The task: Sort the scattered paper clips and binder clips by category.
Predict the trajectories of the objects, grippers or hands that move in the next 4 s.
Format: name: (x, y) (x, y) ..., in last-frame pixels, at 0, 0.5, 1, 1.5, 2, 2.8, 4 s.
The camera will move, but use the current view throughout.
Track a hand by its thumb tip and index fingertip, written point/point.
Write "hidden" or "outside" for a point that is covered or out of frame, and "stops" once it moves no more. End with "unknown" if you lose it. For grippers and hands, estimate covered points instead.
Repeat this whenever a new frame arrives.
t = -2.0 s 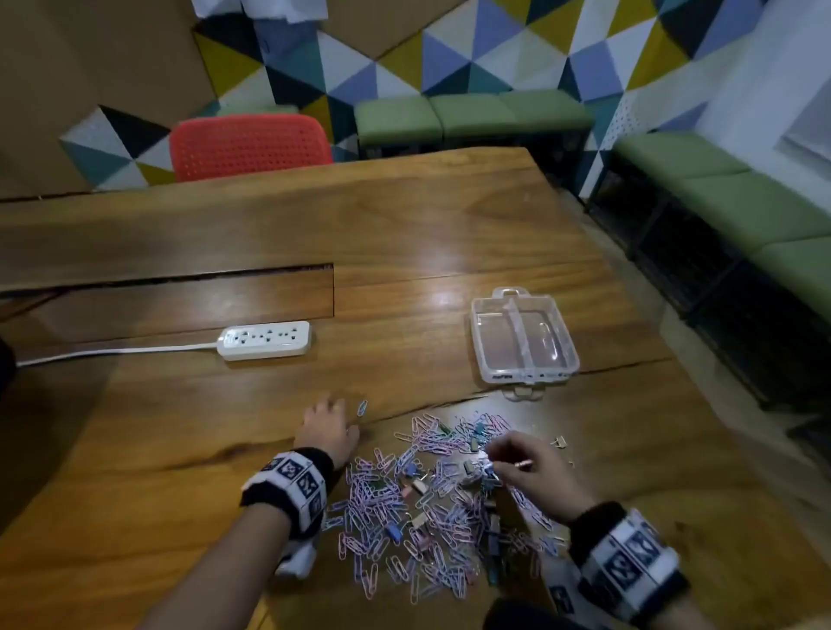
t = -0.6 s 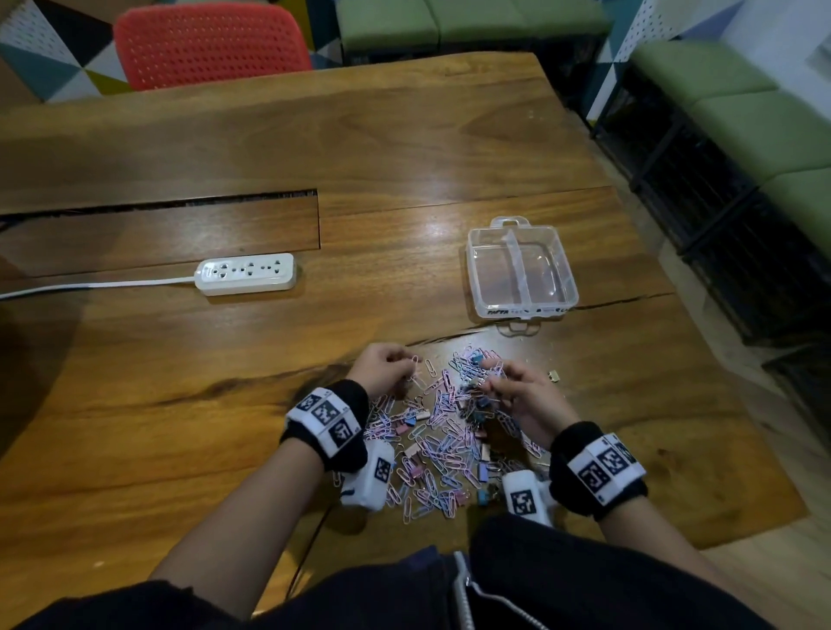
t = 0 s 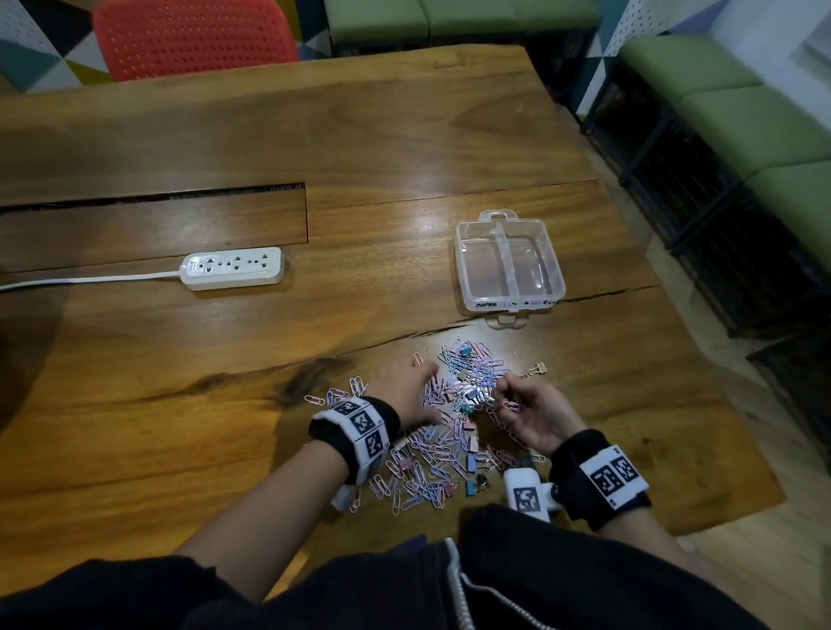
left hand: (447, 416)/(438, 365) (419, 373)/(415, 390) (404, 387)/(410, 393) (446, 460)/(438, 430) (403, 415)/(403, 415) (442, 466)/(434, 449) (374, 438)/(334, 396)
right hand: (506, 373)/(503, 379) (439, 396)/(441, 403) (425, 421)/(425, 413) (491, 388)/(479, 396) (437, 455)/(444, 428) (472, 410)/(469, 412) (416, 436)/(423, 445)

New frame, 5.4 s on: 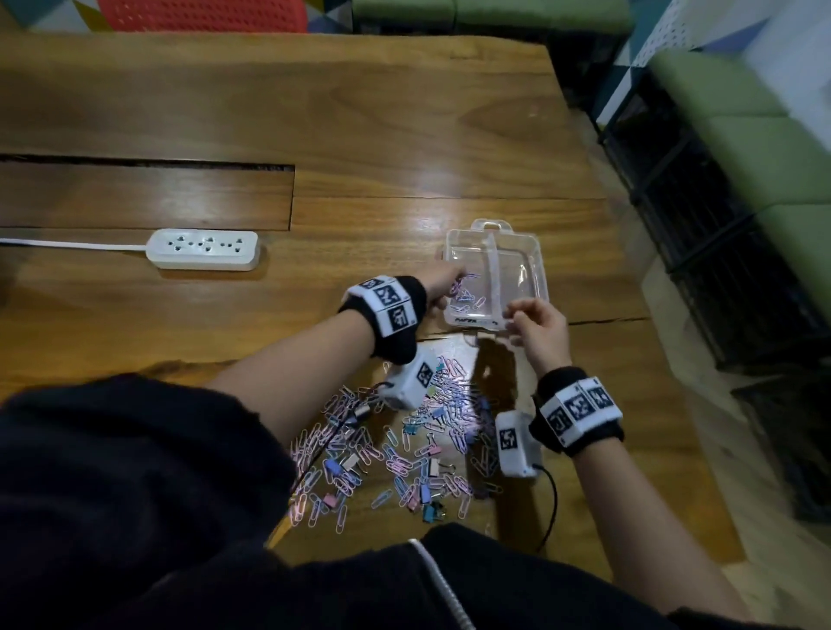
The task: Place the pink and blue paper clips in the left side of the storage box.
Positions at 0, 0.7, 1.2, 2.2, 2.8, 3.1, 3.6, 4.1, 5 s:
left hand: (463, 272)/(465, 284) (448, 301)/(455, 300) (431, 407)/(440, 362) (430, 378)/(423, 373) (433, 394)/(422, 397) (413, 377)/(418, 385) (440, 378)/(440, 401) (469, 431)/(461, 413) (472, 393)/(483, 402)
right hand: (516, 316)/(508, 310) (475, 396)/(473, 383) (469, 409)/(469, 386) (486, 394)/(475, 389) (488, 383)/(474, 381) (454, 408)/(461, 394) (460, 402)/(463, 403) (525, 401)/(510, 396) (492, 429)/(491, 414)

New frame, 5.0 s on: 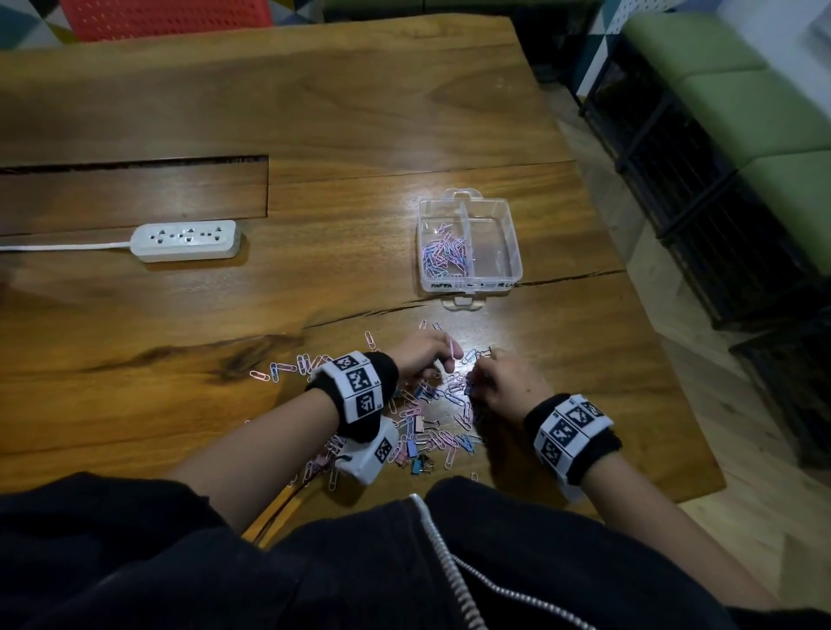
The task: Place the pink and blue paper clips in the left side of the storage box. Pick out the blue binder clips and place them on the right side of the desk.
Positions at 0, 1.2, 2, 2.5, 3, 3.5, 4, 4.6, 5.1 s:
bunch of pink and blue paper clips: hidden (437, 369) (428, 354) (422, 345) (425, 253) (445, 255) hidden hidden hidden
left hand: (449, 350)/(458, 356) (446, 363)/(451, 364) (490, 413)/(474, 385) (435, 328)/(433, 335) (428, 209)/(439, 238) (443, 290)/(449, 288) (493, 388)/(489, 338) (464, 370)/(477, 354) (468, 353)/(473, 352)
right hand: (473, 385)/(473, 373) (476, 407)/(477, 387) (524, 353)/(524, 366) (472, 253)/(465, 265) (490, 236)/(472, 237) (518, 379)/(518, 363) (504, 385)/(502, 363) (491, 372)/(504, 358) (490, 369)/(505, 356)

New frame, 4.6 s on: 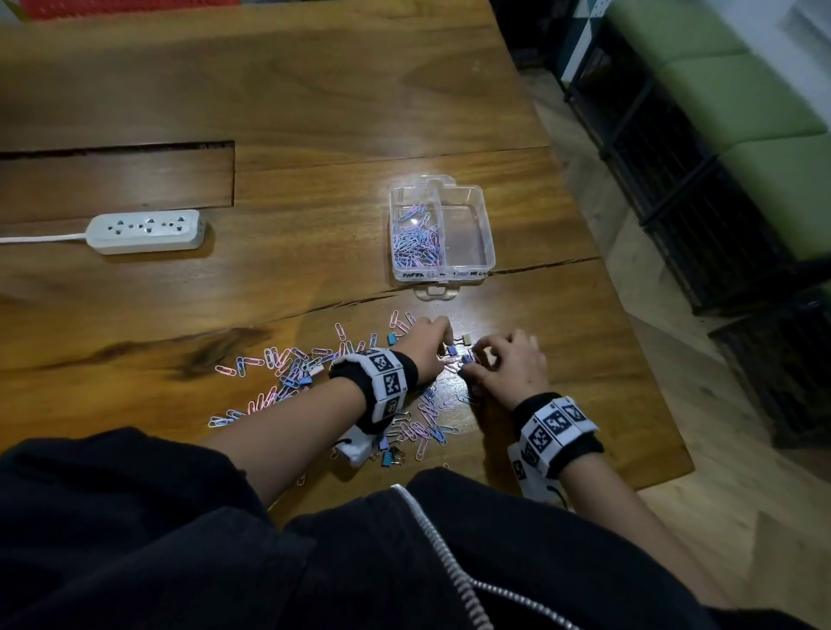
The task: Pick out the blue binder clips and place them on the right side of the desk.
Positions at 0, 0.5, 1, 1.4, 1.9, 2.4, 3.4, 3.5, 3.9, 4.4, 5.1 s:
pink binder clip: hidden hidden hidden (482, 392) (482, 392) (482, 392) (482, 392) (482, 392) (482, 392) (472, 367) (487, 332)
bunch of pink and blue paper clips: hidden hidden hidden hidden (454, 367) hidden hidden hidden hidden (384, 312) (380, 310)
left hand: (436, 361)/(450, 344) (439, 343)/(445, 342) (455, 365)/(456, 344) (450, 365)/(437, 362) (479, 344)/(472, 357) (489, 375)/(475, 371) (438, 335)/(436, 344) (422, 330)/(420, 326) (435, 325)/(441, 322) (394, 298)/(390, 306) (416, 334)/(403, 327)
right hand: (463, 362)/(477, 348) (462, 359)/(478, 345) (490, 347)/(484, 344) (501, 357)/(506, 360) (488, 383)/(490, 386) (518, 382)/(506, 374) (492, 387)/(490, 390) (499, 375)/(493, 363) (485, 350)/(486, 346) (482, 372)/(484, 373) (481, 357)/(482, 357)

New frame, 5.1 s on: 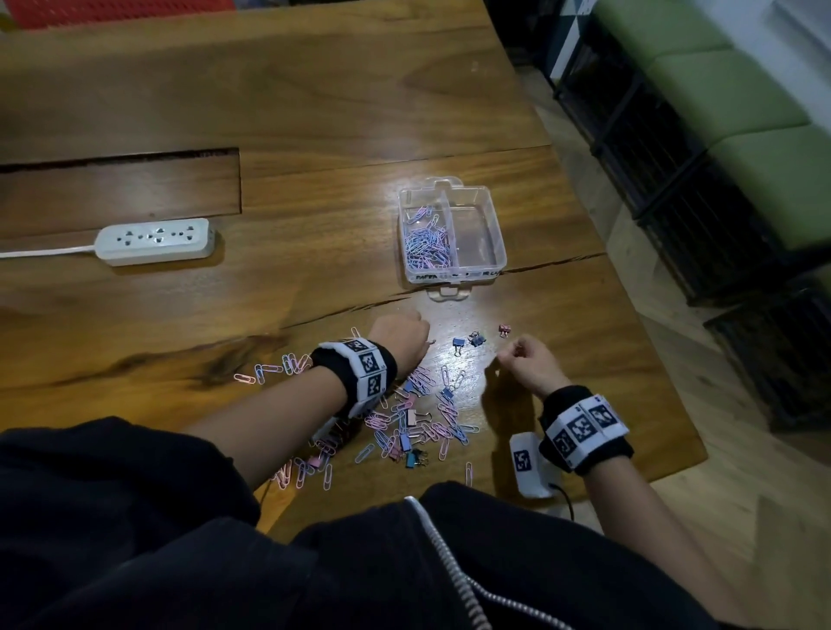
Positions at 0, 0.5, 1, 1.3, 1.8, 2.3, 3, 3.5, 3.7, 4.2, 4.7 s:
bunch of pink and blue paper clips: (398, 313) (395, 312) hidden hidden hidden (385, 354) (401, 350) (412, 346) (417, 345) (413, 353) (409, 360)
left hand: (432, 335)/(418, 329) (401, 294)/(399, 300) (413, 299)/(403, 307) (419, 341)/(411, 333) (429, 378)/(403, 363) (397, 340)/(393, 345) (435, 379)/(412, 371) (441, 348)/(431, 352) (445, 329)/(433, 339) (429, 372)/(422, 372) (423, 350)/(420, 351)
right hand: (498, 356)/(499, 356) (461, 374)/(461, 372) (440, 373)/(455, 361) (442, 379)/(443, 373) (461, 366)/(469, 366) (472, 369)/(457, 353) (442, 382)/(446, 371) (475, 386)/(484, 374) (490, 386)/(476, 374) (459, 390)/(466, 387) (488, 373)/(490, 366)

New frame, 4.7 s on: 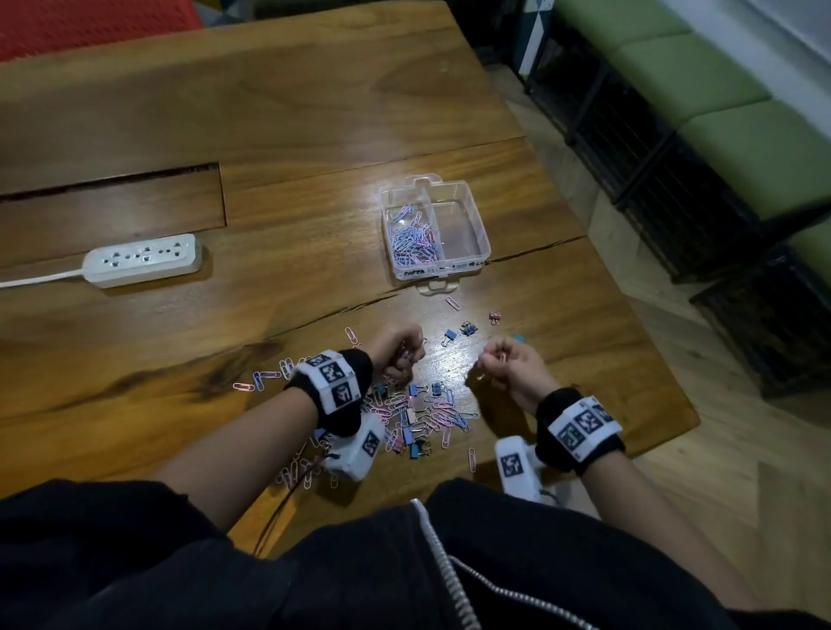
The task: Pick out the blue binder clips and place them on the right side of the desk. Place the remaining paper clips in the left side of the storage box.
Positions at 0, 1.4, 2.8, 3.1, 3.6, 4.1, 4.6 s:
bunch of pink and blue paper clips: (404, 353) hidden hidden hidden (365, 304) (411, 236) (412, 242)
small bunch of paper clips: hidden (492, 372) hidden (498, 383) (429, 240) hidden hidden
left hand: (417, 343)/(414, 343) (438, 361)/(433, 372) (452, 428)/(436, 394) (455, 396)/(434, 397) (373, 285)/(380, 288) (396, 173)/(402, 214) (410, 350)/(415, 347)
right hand: (482, 359)/(483, 353) (479, 381)/(473, 364) (471, 413)/(481, 413) (473, 390)/(477, 386) (421, 223)/(420, 233) (470, 284)/(457, 283) (439, 393)/(441, 382)

